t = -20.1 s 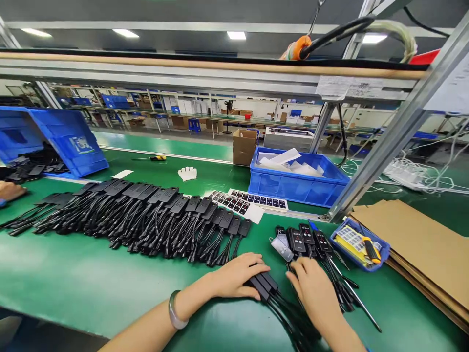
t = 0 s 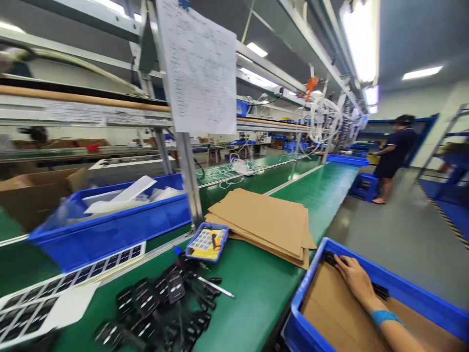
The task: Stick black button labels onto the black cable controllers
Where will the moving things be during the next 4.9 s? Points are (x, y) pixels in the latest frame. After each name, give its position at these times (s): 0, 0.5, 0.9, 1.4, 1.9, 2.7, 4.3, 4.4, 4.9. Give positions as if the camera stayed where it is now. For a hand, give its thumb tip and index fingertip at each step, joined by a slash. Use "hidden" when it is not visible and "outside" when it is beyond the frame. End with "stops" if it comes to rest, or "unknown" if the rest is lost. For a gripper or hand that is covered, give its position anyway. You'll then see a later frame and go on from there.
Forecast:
small bunch of black cable controllers: (355, 275) hidden hidden hidden hidden hidden (343, 312) stops
bunch of black cable controllers: hidden outside outside outside outside outside (263, 323) (297, 305) (345, 284)
right hand: (343, 261)/(336, 262) (235, 293)/(238, 289) (163, 341)/(164, 346) outside (155, 333)/(156, 334) outside (280, 283)/(246, 285) (312, 278)/(282, 271) (329, 287)/(332, 265)

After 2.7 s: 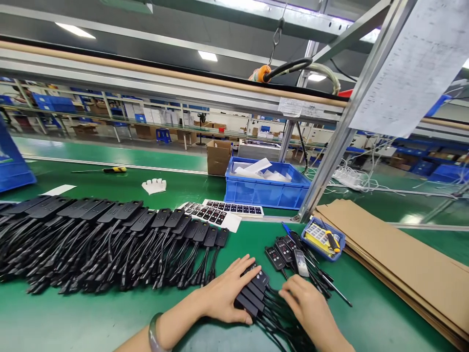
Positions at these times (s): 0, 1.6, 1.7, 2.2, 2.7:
bunch of black cable controllers: (262, 301) outside outside outside outside
left hand: (251, 336)/(261, 268) (246, 296)/(249, 257) unknown
right hand: (284, 286)/(285, 295) outside/(406, 309) outside outside outside

